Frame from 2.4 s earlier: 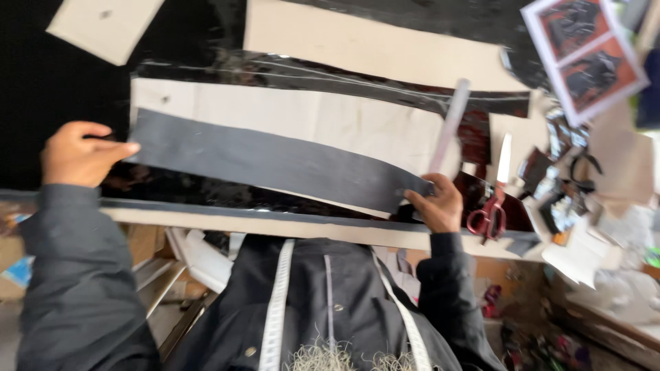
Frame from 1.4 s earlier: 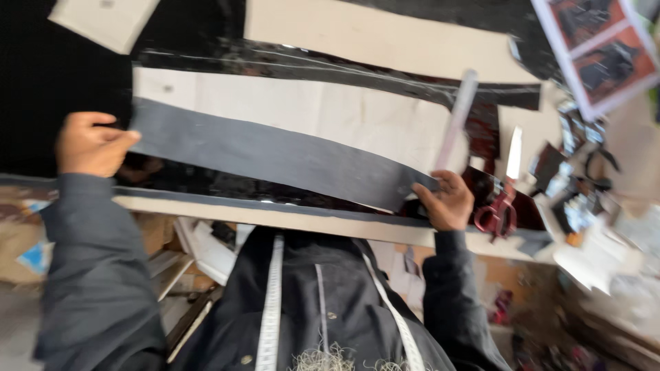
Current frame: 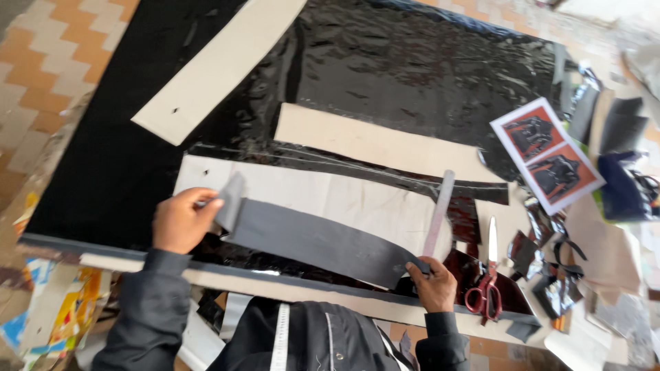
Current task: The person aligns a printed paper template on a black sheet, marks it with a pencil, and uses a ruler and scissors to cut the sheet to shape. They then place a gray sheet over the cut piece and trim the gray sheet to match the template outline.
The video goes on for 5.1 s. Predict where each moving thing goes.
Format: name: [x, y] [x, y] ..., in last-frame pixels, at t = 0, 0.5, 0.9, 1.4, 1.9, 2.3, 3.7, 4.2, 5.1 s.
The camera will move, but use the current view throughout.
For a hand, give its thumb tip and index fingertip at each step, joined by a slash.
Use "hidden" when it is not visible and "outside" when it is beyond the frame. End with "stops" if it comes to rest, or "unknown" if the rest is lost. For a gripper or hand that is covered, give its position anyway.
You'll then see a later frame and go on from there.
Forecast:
gray-backed glossy leather strip: [320, 242] [313, 227] [346, 162] [402, 143] stops
printed paper template: [222, 64] [222, 64] [222, 64] [203, 62] [350, 197] [296, 214] [294, 242] stops
left hand: [221, 201]/[214, 192] [190, 193]/[184, 188] [186, 124]/[176, 120] [156, 115]/[133, 90] [222, 211]/[237, 207] [176, 210]/[186, 205] [145, 213]/[146, 204] [139, 215]/[140, 202] [155, 217]/[150, 209]
right hand: [411, 265]/[418, 261] [434, 267]/[437, 263] [468, 219]/[474, 214] [435, 233]/[449, 223] [440, 224]/[406, 187] [423, 252]/[428, 247] [406, 281]/[421, 264] [400, 274]/[416, 258] [404, 281]/[419, 265]

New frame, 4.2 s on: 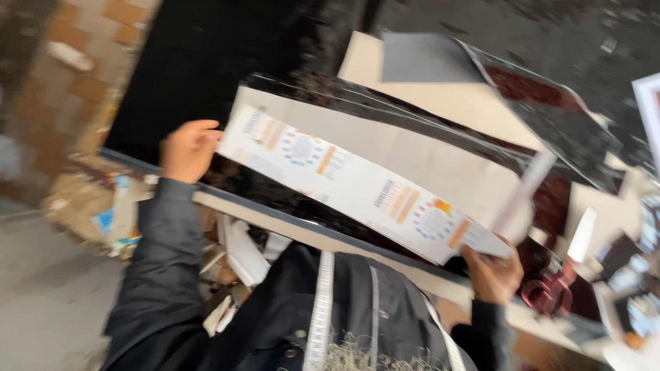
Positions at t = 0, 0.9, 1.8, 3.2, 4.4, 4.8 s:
printed paper template: [356, 188] [354, 186] [356, 186] [381, 172] [354, 171] [358, 169]
left hand: [213, 135]/[214, 122] [227, 139]/[223, 129] [278, 164]/[270, 142] [240, 120]/[234, 99] [234, 138]/[221, 118] [250, 150]/[232, 123]
right hand: [468, 247]/[491, 235] [471, 257]/[494, 244] [470, 257]/[494, 244] [520, 219]/[527, 212] [531, 225]/[541, 215] [519, 228]/[528, 219]

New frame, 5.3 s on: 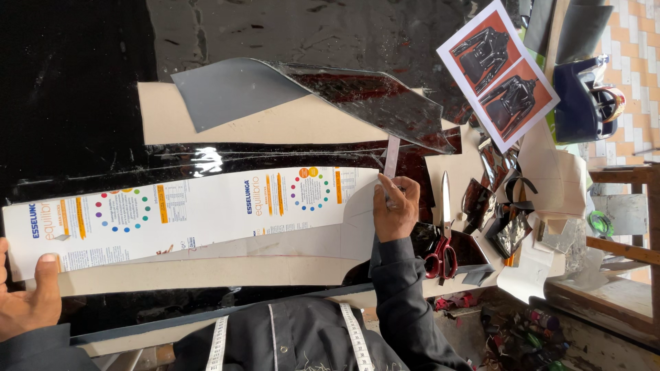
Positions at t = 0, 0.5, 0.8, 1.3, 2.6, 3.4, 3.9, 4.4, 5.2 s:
printed paper template: [198, 211] [198, 211] [201, 213] [206, 212] [196, 252] [208, 198] [213, 202] [206, 199] [211, 205]
left hand: [52, 261]/[9, 244] [49, 257]/[2, 243] [50, 257]/[9, 246] [58, 257]/[23, 249] [70, 303]/[40, 285] [9, 268]/outside [13, 263]/outside outside [3, 265]/outside
right hand: [378, 190]/[381, 177] [376, 189]/[379, 177] [375, 189]/[378, 178] [378, 190]/[382, 179] [397, 209]/[399, 198] [372, 166]/[376, 158] [376, 174]/[380, 169] [372, 181]/[374, 172] [376, 192]/[377, 182]

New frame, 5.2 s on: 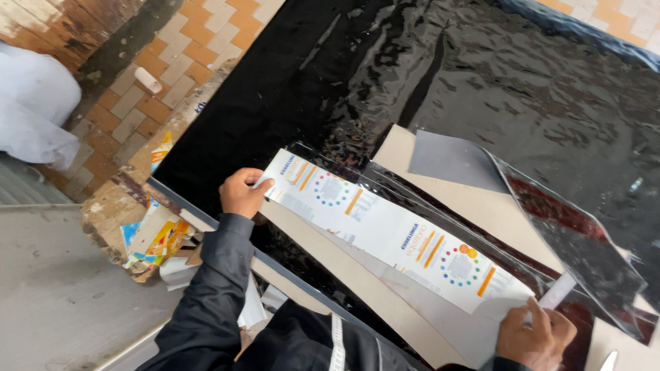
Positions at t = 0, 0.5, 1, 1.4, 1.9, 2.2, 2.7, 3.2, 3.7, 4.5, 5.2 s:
printed paper template: [387, 227] [354, 210] [352, 192] [349, 196] [350, 197] [349, 200] [374, 203] [383, 192] [357, 164] [348, 157] [349, 160]
yellow pencils: outside outside outside outside outside outside outside [312, 137] [301, 119] [292, 120] [288, 121]
left hand: [268, 182]/[259, 175] [336, 178]/[330, 169] [318, 163]/[312, 157] [263, 160]/[257, 157] [259, 162]/[253, 157] [257, 163]/[253, 157] [271, 166]/[261, 161] [282, 164]/[271, 158] [280, 160]/[271, 156] stops
right hand: [523, 315]/[529, 307] [506, 300]/[519, 291] outside outside outside outside outside [321, 144]/[318, 144] [312, 135]/[313, 137] [300, 138]/[303, 137] [297, 140]/[300, 137]

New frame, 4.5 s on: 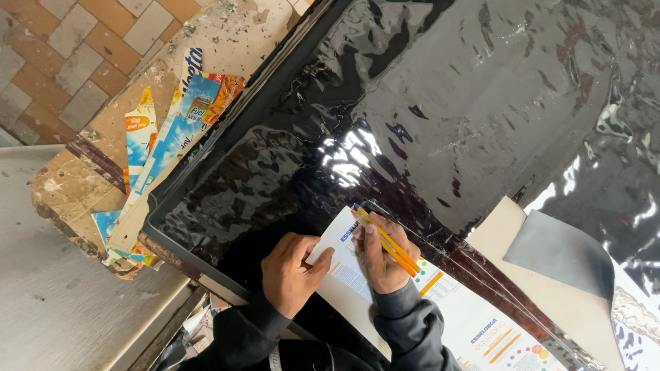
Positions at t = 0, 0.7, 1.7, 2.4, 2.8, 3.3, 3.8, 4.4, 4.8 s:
printed paper template: [454, 309] [452, 308] [446, 293] [440, 292] [422, 320] [415, 317] [417, 314] [443, 328] [442, 325]
yellow pencils: [387, 241] [382, 244] outside outside outside outside outside outside outside
left hand: [330, 251]/[320, 241] [329, 252]/[316, 241] [330, 229]/[320, 219] [328, 215]/[320, 204] [301, 241]/[302, 232] [297, 237]/[293, 228] [300, 231]/[294, 221] [323, 245]/[319, 225] [323, 238]/[318, 219]
right hand: [370, 226]/[370, 216] [366, 228]/[368, 218] outside [525, 367]/[543, 370] outside outside outside outside outside

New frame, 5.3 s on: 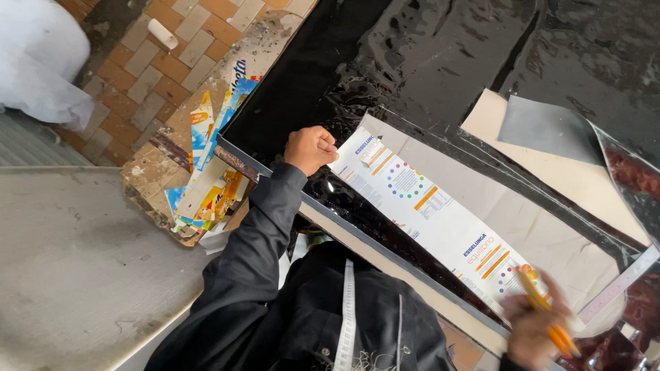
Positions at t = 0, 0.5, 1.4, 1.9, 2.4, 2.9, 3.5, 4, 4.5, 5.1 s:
printed paper template: [454, 229] [453, 235] [451, 231] [456, 236] [439, 228] [368, 184] [426, 164] [426, 171] [435, 165] [455, 194]
metal ruler: [619, 285] [619, 285] [619, 285] [619, 285] [619, 285] [619, 285] [577, 344] [532, 328] [522, 283] [537, 287]
yellow pencils: [544, 309] [368, 190] [370, 191] [370, 194] [469, 296] [563, 352] outside outside [480, 338] outside
left hand: [336, 155]/[331, 144] [344, 162]/[338, 149] [348, 164]/[342, 154] [348, 166]/[342, 155] [343, 169]/[346, 155] [517, 70]/[540, 54] [492, 223]/[516, 219] [452, 280]/[500, 261] [481, 298]/[521, 268] [485, 274]/[515, 253]
right hand: [567, 310]/[541, 276] [363, 174]/[352, 174] [366, 177]/[358, 176] [369, 179]/[359, 178] [472, 294]/[462, 267] [531, 338]/[573, 343] outside outside [460, 325]/[477, 326] outside

